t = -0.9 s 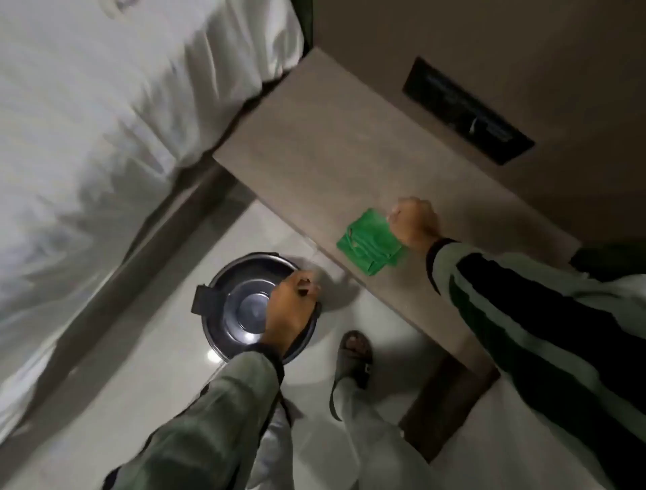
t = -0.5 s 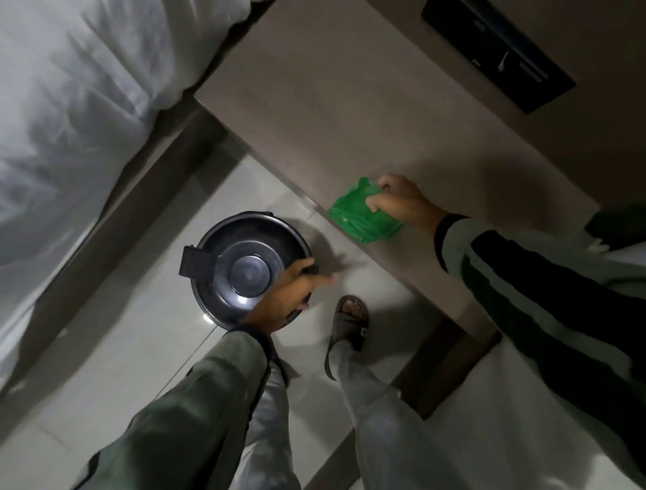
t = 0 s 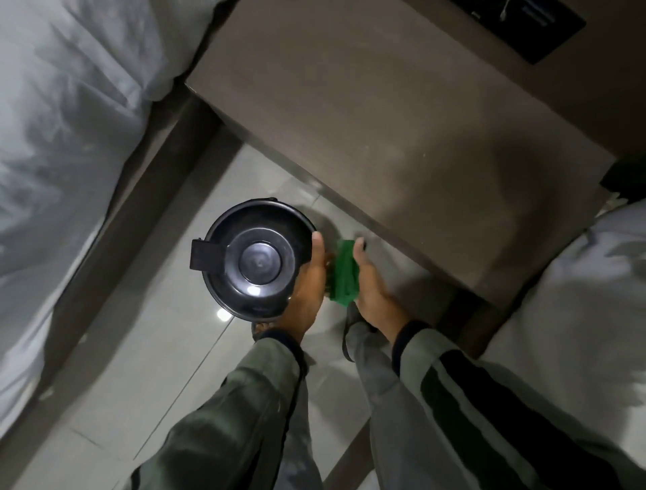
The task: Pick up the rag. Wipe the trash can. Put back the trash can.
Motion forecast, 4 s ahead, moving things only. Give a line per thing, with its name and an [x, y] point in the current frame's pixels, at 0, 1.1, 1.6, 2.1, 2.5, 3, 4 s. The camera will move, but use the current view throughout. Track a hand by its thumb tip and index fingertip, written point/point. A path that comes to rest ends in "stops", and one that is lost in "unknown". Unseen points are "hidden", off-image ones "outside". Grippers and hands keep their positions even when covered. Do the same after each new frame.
green rag: [344, 272] [253, 258] [232, 269] [247, 237] [288, 239] [277, 196] [277, 247]
black pedal trash can: [260, 261] [231, 276] [217, 285] [218, 280] [222, 272] [226, 221] [236, 217]
left hand: [323, 234]/[353, 260] [236, 283]/[198, 237] [217, 328]/[198, 267] [217, 318]/[202, 259] [222, 284]/[190, 230] [234, 274]/[196, 210] [262, 243]/[216, 197]
right hand: [353, 244]/[328, 259] [248, 278]/[257, 253] [226, 289]/[223, 266] [250, 250]/[252, 236] [286, 245]/[291, 233] [273, 206]/[282, 191] [282, 244]/[293, 232]

